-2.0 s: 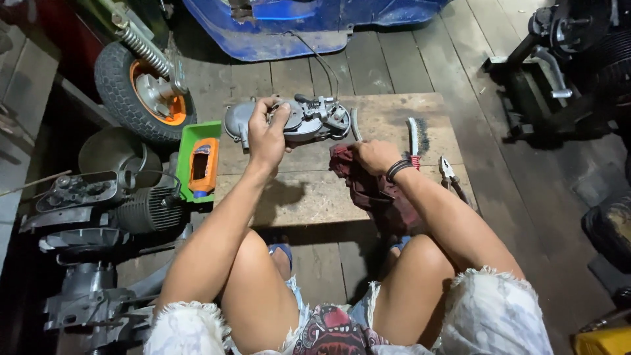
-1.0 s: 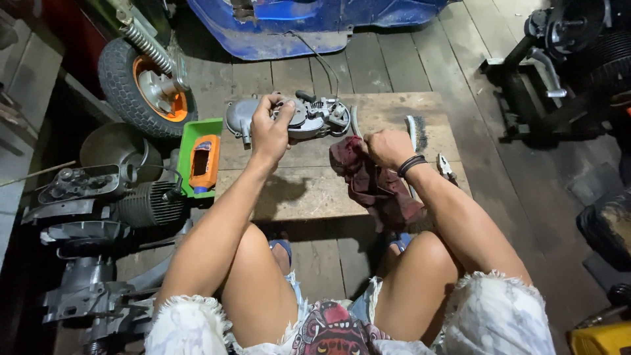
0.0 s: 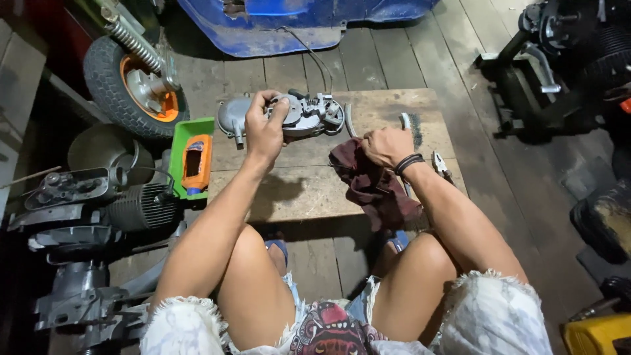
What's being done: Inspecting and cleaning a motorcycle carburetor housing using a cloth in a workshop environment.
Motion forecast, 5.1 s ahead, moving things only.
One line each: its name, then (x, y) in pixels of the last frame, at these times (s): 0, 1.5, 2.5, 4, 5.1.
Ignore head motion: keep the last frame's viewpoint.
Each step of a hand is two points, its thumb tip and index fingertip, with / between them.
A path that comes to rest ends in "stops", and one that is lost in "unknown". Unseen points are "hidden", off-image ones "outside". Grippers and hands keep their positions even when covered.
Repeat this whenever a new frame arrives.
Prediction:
grey metal carburetor housing: (293, 112) (293, 96) (282, 93) (317, 95) (316, 93)
maroon cloth rag: (372, 183) (355, 174) (375, 163) (367, 163) (351, 153)
left hand: (281, 99)/(279, 97) (283, 80)/(281, 78) (263, 78)/(266, 79) (302, 88)/(295, 84) (326, 97)/(296, 81)
right hand: (365, 141)/(373, 147) (361, 136)/(365, 142) (375, 131)/(383, 134) (332, 105)/(331, 98) (342, 95)/(339, 102)

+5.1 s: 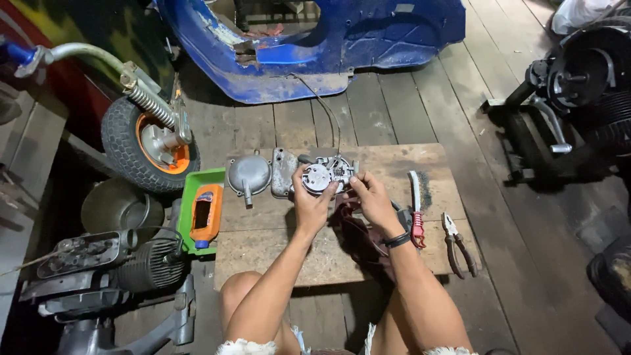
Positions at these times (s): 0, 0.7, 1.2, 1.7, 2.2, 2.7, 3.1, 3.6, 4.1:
right hand: (351, 177)/(348, 182) (355, 181)/(352, 190) (351, 179)/(348, 181) (353, 178)/(348, 185) (351, 181)/(347, 184) (352, 178)/(355, 191) (352, 183)/(352, 191) (351, 187)/(350, 183) (353, 178)/(359, 191)

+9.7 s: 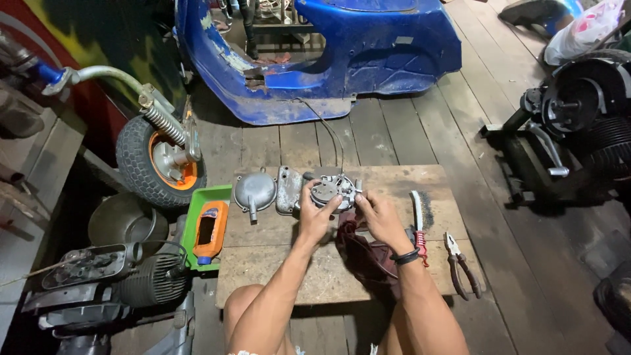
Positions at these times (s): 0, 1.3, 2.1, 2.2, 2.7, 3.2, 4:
right hand: (357, 197)/(358, 209) (356, 201)/(354, 202) (357, 203)/(357, 196) (356, 202)/(357, 195) (359, 196)/(358, 205) (356, 200)/(357, 195) (358, 197)/(358, 209)

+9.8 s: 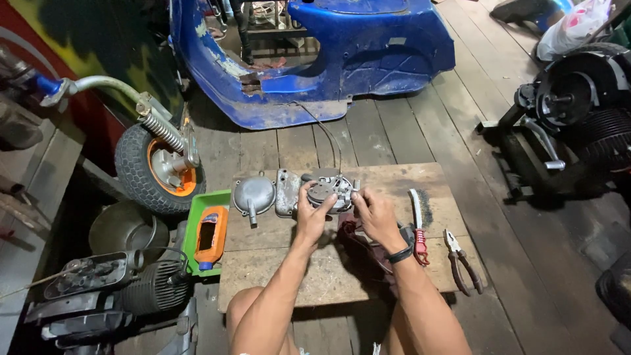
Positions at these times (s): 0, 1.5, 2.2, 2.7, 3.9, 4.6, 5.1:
right hand: (357, 192)/(355, 204) (354, 200)/(353, 194) (355, 198)/(354, 195) (356, 194)/(353, 197) (355, 196)/(354, 209) (352, 198)/(352, 192) (355, 194)/(352, 198)

